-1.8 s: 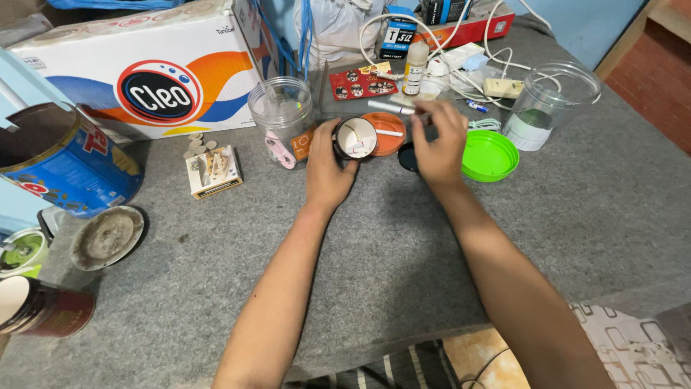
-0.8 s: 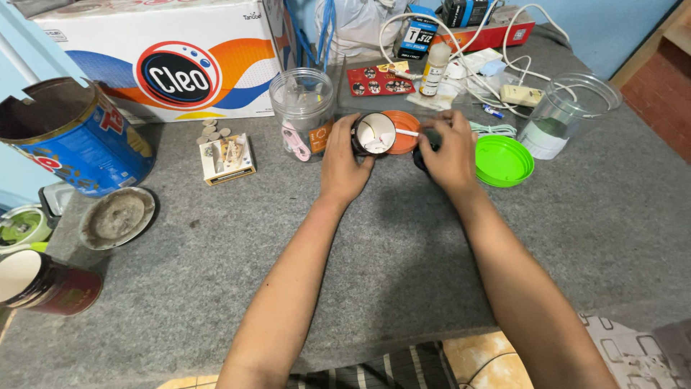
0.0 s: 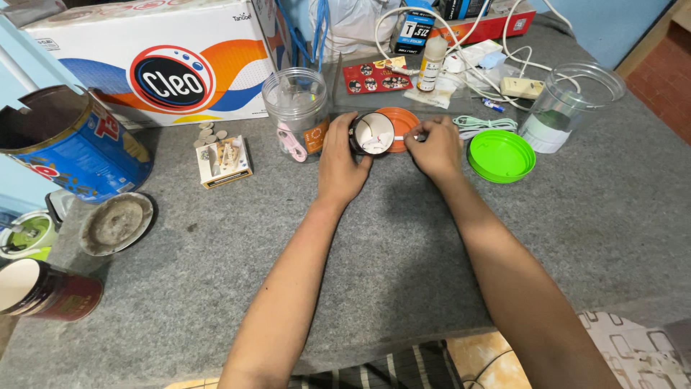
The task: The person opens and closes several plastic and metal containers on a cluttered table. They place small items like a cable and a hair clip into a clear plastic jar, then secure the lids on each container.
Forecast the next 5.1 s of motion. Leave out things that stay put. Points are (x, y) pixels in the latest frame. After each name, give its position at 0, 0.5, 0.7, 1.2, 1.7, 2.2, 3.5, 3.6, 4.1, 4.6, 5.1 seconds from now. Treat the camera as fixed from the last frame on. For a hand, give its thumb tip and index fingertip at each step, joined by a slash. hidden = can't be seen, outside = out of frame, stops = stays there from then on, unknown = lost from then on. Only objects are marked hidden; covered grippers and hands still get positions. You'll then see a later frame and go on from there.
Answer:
black round lid: (422, 154) (422, 154) (422, 154) (422, 154) (422, 154) hidden (423, 153) (426, 151) (428, 121) (377, 119) (385, 122)
thin white stick: (404, 137) (403, 132) (402, 118) (401, 116) (396, 124) (379, 137) hidden hidden hidden hidden hidden
left hand: (369, 156)/(353, 114) (370, 156)/(356, 114) (370, 156)/(355, 115) (372, 156)/(355, 115) (372, 157)/(356, 115) (371, 160)/(358, 116) (390, 165)/(366, 121) (389, 166)/(367, 124) (385, 161)/(354, 119) (386, 165)/(359, 118) (388, 167)/(365, 115)
right hand: (407, 138)/(413, 136) (404, 138)/(410, 132) (411, 128)/(418, 121) (397, 134)/(411, 113) (392, 138)/(406, 103) (385, 144)/(395, 122) (412, 163)/(434, 129) (413, 159)/(439, 123) (414, 133)/(437, 91) (375, 138)/(394, 115) (384, 140)/(396, 109)

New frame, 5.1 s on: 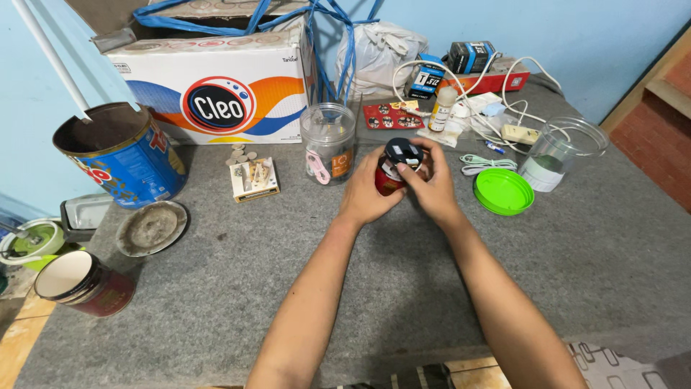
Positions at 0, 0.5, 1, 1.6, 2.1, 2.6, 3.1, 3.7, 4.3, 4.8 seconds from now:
black round lid: (403, 152) (421, 151) (413, 161) (412, 162) (414, 167) (413, 169) (416, 170) (414, 172) (412, 164) (413, 145)
left hand: (403, 192)/(386, 146) (402, 184)/(376, 145) (382, 164)/(376, 161) (377, 160)/(376, 164) (382, 166)/(379, 166) (381, 165)/(380, 166) (377, 160)/(382, 167) (381, 166)/(380, 169) (378, 164)/(376, 165) (381, 169)/(379, 161)
right hand: (400, 168)/(412, 142) (419, 159)/(428, 131) (410, 164)/(408, 143) (410, 181)/(411, 144) (415, 188)/(411, 149) (413, 187)/(409, 150) (412, 192)/(408, 154) (411, 196)/(406, 157) (409, 190)/(406, 149) (378, 193)/(425, 135)

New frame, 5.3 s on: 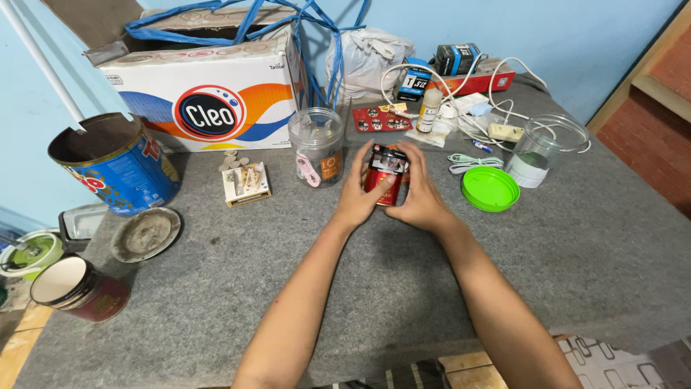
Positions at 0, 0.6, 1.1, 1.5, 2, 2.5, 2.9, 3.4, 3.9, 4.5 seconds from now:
small red tin can: (385, 179) (388, 181) (384, 185) (385, 184) (385, 185) (385, 186) (387, 179) (415, 161) (433, 150) (410, 160)
black round lid: (390, 155) (389, 154) (385, 160) (385, 159) (386, 159) (387, 161) (389, 155) (426, 138) (445, 134) (413, 143)
orange plastic jar lid: (390, 154) (390, 154) (390, 154) (390, 154) (390, 154) (390, 154) (390, 154) (390, 154) (382, 152) (373, 142)
left hand: (394, 181)/(372, 140) (391, 206)/(369, 141) (375, 204)/(371, 148) (379, 202)/(371, 149) (382, 201)/(371, 150) (380, 202)/(373, 155) (380, 198)/(374, 149) (388, 190)/(380, 151) (382, 177)/(380, 174) (376, 170)/(371, 166)
right hand: (383, 206)/(400, 145) (386, 206)/(400, 143) (382, 206)/(394, 151) (381, 206)/(395, 150) (382, 206)/(395, 151) (384, 205)/(396, 154) (381, 203)/(403, 147) (410, 167)/(440, 136) (422, 158)/(458, 137) (398, 172)/(423, 142)

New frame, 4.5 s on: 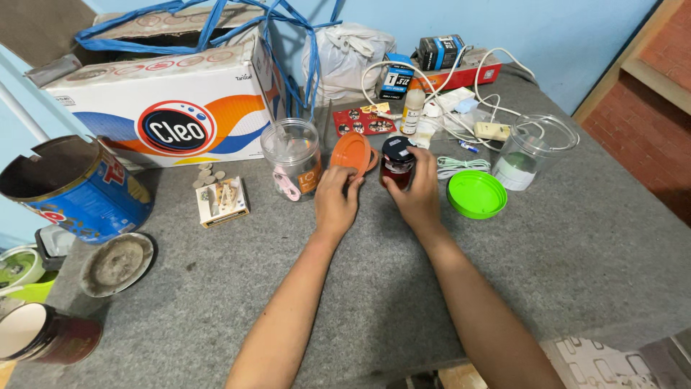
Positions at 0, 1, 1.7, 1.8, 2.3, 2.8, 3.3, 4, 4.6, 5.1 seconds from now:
orange plastic jar lid: (352, 157) (354, 181) (351, 190) (350, 190) (346, 188) (344, 183) (316, 167) (298, 168) (293, 171) (299, 169)
clear jar with orange label and pink cable: (294, 159) (294, 159) (294, 159) (294, 159) (295, 157) (300, 156) (308, 167) (307, 171) stops
left hand: (361, 179)/(356, 175) (335, 183)/(336, 175) (332, 182)/(336, 173) (333, 182)/(337, 172) (319, 177)/(253, 151) (325, 187)/(261, 146) (328, 193)/(280, 143) (330, 196)/(284, 144) stops
right hand: (385, 179)/(409, 147) (347, 204)/(372, 169) (344, 217)/(365, 155) (345, 216)/(365, 154) (341, 214)/(367, 152) (339, 208)/(366, 147) (318, 199)/(328, 120) (326, 199)/(295, 129) (327, 198)/(286, 139) (319, 198)/(295, 131)

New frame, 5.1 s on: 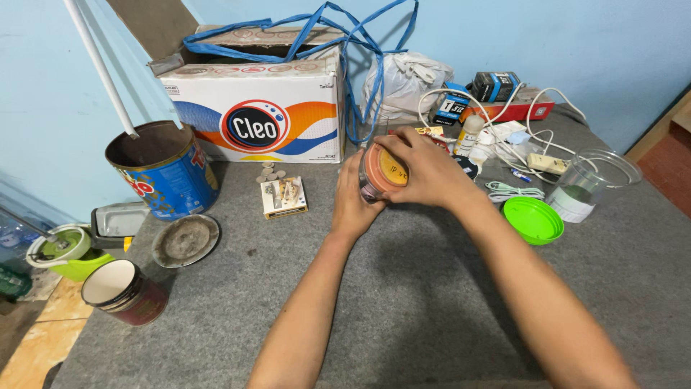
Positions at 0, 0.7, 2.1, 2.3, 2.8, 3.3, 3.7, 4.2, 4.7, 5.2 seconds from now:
small red tin can: (465, 184) (465, 184) (465, 184) (465, 184) (465, 184) (465, 184) (465, 184) (465, 184) (459, 188) (420, 163)
black round lid: (468, 165) (468, 165) (468, 165) (468, 165) (468, 165) (468, 165) (468, 165) (468, 165) (460, 168) (423, 144)
orange plastic jar lid: (388, 169) (390, 175) (385, 161) (385, 162) (388, 163) (390, 169) (391, 169) (375, 154) (373, 145) (368, 142)
left hand: (387, 198)/(362, 150) (392, 205)/(365, 149) (388, 196)/(354, 150) (386, 195)/(356, 148) (387, 196)/(354, 150) (389, 197)/(361, 151) (388, 195)/(363, 151) (390, 195)/(346, 147) (391, 195)/(355, 155) (383, 192)/(343, 156)
right hand: (389, 200)/(378, 137) (410, 201)/(371, 159) (369, 193)/(412, 133) (374, 199)/(406, 134) (375, 197)/(416, 144) (374, 200)/(420, 141) (374, 198)/(423, 143) (410, 188)/(436, 149) (439, 198)/(472, 172) (405, 176)/(432, 155)

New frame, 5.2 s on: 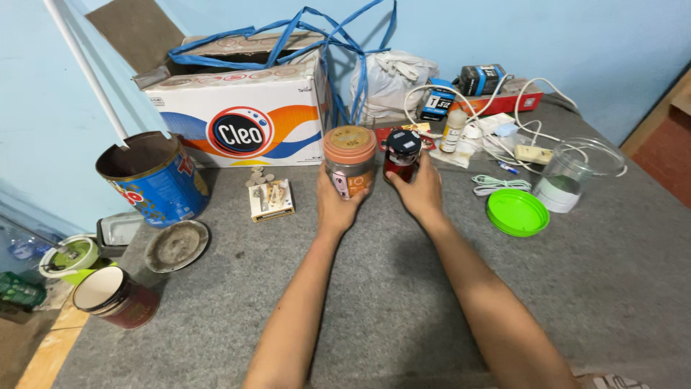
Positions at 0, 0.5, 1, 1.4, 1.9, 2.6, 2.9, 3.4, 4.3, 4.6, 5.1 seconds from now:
green plastic jar lid: (517, 212) (517, 212) (517, 212) (516, 209) (490, 202) (467, 193) (479, 182) (472, 176) (444, 187) (439, 173) (457, 176)
clear jar with white label: (573, 176) (573, 176) (573, 176) (573, 176) (573, 176) (573, 176) (578, 179) (583, 174) (541, 168) (511, 176) (495, 175)
left hand: (367, 192)/(325, 158) (366, 185)/(314, 157) (368, 179)/(353, 163) (460, 198)/(457, 169) (463, 207)/(459, 181) (449, 193)/(442, 169) (459, 183)/(451, 160) (454, 177)/(445, 162) (431, 187)/(417, 181) (428, 189)/(414, 177) (471, 204)/(446, 165)
right hand: (388, 175)/(415, 152) (385, 190)/(418, 161) (463, 214)/(475, 193) (493, 220)/(548, 192) (473, 221)/(516, 185) (503, 210)/(533, 186) (542, 202)/(594, 197) (543, 192)/(623, 180) (516, 198)/(579, 167) (497, 209)/(551, 169) (480, 211)/(528, 170)

